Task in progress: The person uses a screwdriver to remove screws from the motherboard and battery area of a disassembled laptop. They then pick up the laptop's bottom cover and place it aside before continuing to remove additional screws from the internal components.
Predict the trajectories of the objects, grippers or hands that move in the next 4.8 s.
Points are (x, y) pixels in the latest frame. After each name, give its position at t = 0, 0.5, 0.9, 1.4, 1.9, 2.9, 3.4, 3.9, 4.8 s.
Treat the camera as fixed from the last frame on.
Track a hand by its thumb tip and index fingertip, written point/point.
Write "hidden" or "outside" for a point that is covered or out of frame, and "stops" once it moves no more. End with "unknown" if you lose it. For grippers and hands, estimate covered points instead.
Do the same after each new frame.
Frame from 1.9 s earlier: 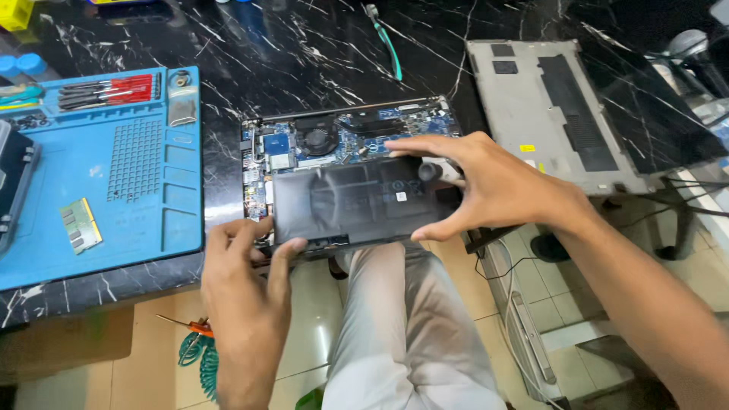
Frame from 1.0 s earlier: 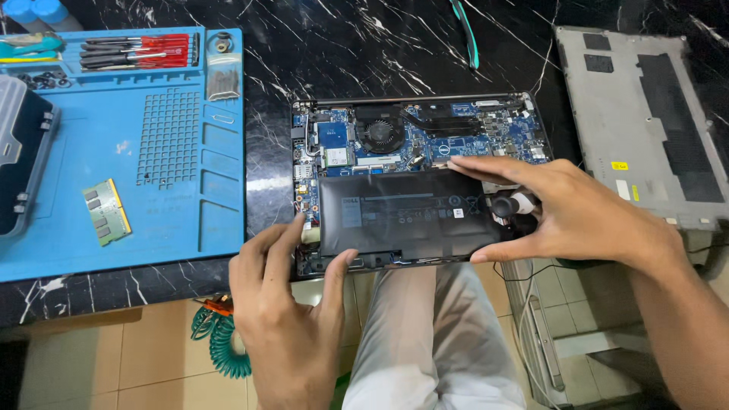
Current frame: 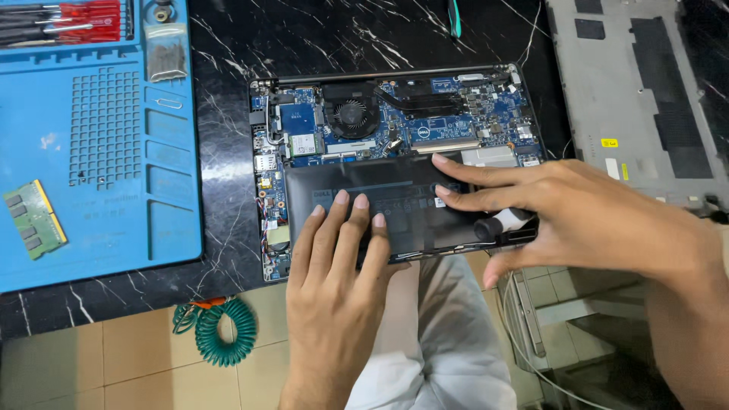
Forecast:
black and white precision screwdriver: (505, 223) (534, 208) (515, 222) (536, 213) (530, 217) (495, 206) (506, 211) (506, 202) (513, 181)
left hand: (385, 246)/(380, 222) (410, 255)/(387, 216) (407, 255)/(390, 212) (417, 254)/(399, 217) (405, 253)/(398, 220) (435, 269)/(398, 198) (419, 266)/(344, 197) (418, 263)/(347, 198) (473, 245)/(484, 214)
right hand: (489, 288)/(437, 199) (494, 251)/(472, 198) (536, 229)/(471, 194) (482, 244)/(475, 192) (478, 247)/(469, 197) (465, 244)/(462, 164) (467, 243)/(453, 165) (477, 248)/(462, 169) (482, 219)/(518, 216)

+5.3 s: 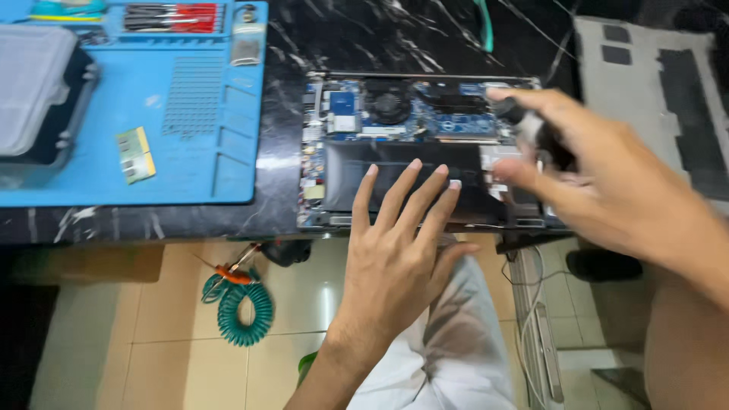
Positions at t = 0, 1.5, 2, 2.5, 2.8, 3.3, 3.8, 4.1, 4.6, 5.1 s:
black and white precision screwdriver: (533, 131) (348, 108) (407, 118) (431, 140) (421, 151) (416, 153) (408, 158) (409, 160) (394, 42) (349, 43)
tiny screw: hidden hidden hidden hidden (317, 99) (320, 102) (319, 110) (312, 115) (318, 111) (292, 111)
left hand: (479, 243)/(455, 187) (155, 111)/(162, 123) (161, 129)/(163, 128) (266, 78)/(289, 80) (307, 93)/(315, 88) (315, 101)/(327, 97) (308, 111)/(323, 104) (308, 119)/(322, 113) (323, 162)/(315, 132) (319, 163)/(315, 158)
right hand: (495, 171)/(487, 95) (344, 108)/(364, 99) (404, 116)/(424, 111) (433, 151)/(465, 153) (424, 166)/(459, 168) (421, 165)/(453, 167) (410, 171)/(442, 180) (416, 175)/(451, 175) (381, 50)/outside (336, 68)/outside

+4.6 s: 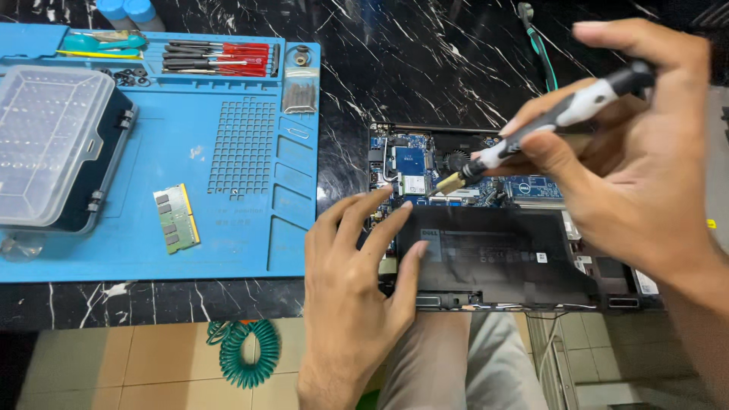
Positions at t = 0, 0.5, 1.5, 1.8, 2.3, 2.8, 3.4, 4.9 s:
black and white precision screwdriver: (541, 129) (482, 125) (441, 130) (440, 135) (427, 139) (424, 132) (443, 137) (494, 147)
tiny screw: (428, 195) (400, 195) hidden hidden hidden hidden hidden hidden
left hand: (419, 244)/(410, 209) (412, 244)/(403, 234) (414, 244)/(405, 233) (412, 244)/(403, 232) (427, 247)/(406, 232) (425, 248)/(405, 236) (424, 246)/(405, 234) (321, 218)/(302, 207)
right hand: (520, 134)/(591, 43) (458, 149)/(491, 43) (426, 162)/(409, 79) (423, 169)/(416, 102) (400, 163)/(424, 129) (397, 169)/(409, 136) (379, 153)/(445, 120) (429, 151)/(520, 118)

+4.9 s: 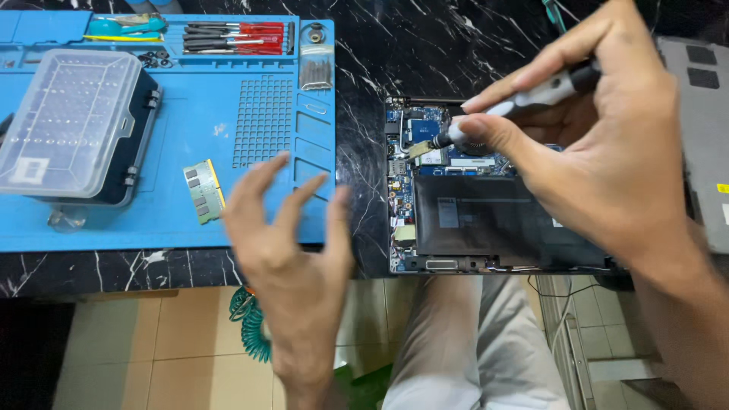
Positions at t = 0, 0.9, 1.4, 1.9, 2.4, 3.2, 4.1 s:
black and white precision screwdriver: (513, 108) (555, 162) (665, 246) outside outside outside (644, 133)
tiny screw: hidden hidden (517, 210) (655, 225) (721, 231) (653, 174) hidden
left hand: (342, 187)/(324, 177) (289, 142)/(289, 146) (499, 209)/(506, 206) (626, 218)/(626, 218) (695, 225)/(679, 230) (628, 264)/(603, 228) (592, 241)/(584, 235)
right hand: (448, 117)/(538, 77) (552, 147)/(642, 146) (708, 253)/outside outside outside (722, 135)/outside (602, 166)/(664, 120)

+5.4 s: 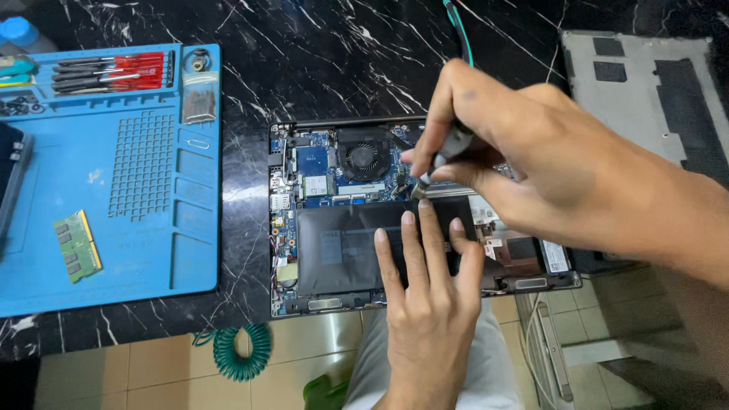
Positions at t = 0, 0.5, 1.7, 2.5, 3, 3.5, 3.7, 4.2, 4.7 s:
black and white precision screwdriver: (450, 148) (459, 139) (450, 140) (440, 160) (448, 148) (451, 146) (447, 149) (447, 147) (485, 151)
right hand: (444, 172)/(432, 150) (406, 146)/(461, 118) (417, 182)/(439, 116) (428, 183)/(418, 161) (420, 168)/(441, 130) (406, 159)/(456, 126) (426, 182)/(443, 134) (415, 169)/(431, 139) (457, 169)/(476, 125)

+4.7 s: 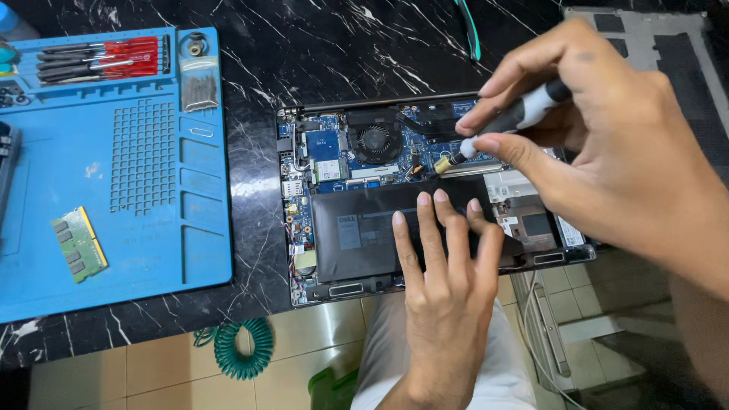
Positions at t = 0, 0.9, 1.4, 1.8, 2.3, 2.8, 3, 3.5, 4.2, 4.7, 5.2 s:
black and white precision screwdriver: (507, 121) (621, 146) (607, 148) (592, 180) (586, 184) (585, 178) (585, 176) (585, 178) (550, 160) (515, 133) hidden
left hand: (475, 230)/(473, 216) (512, 274)/(468, 246) (449, 216)/(439, 213) (456, 225)/(416, 189) (409, 171)/(416, 174) (424, 151)/(434, 161) (417, 159)/(431, 165) (407, 172)/(417, 170) (454, 207)/(426, 196) (454, 197)/(426, 222) (450, 205)/(425, 246)
right hand: (476, 141)/(498, 93) (613, 138)/(603, 135) (616, 149)/(660, 121) (613, 166)/(598, 167) (619, 172)/(597, 171) (611, 168)/(596, 167) (612, 164)/(598, 164) (602, 164)/(589, 166) (540, 157)/(530, 153) (510, 155)/(537, 119) unknown

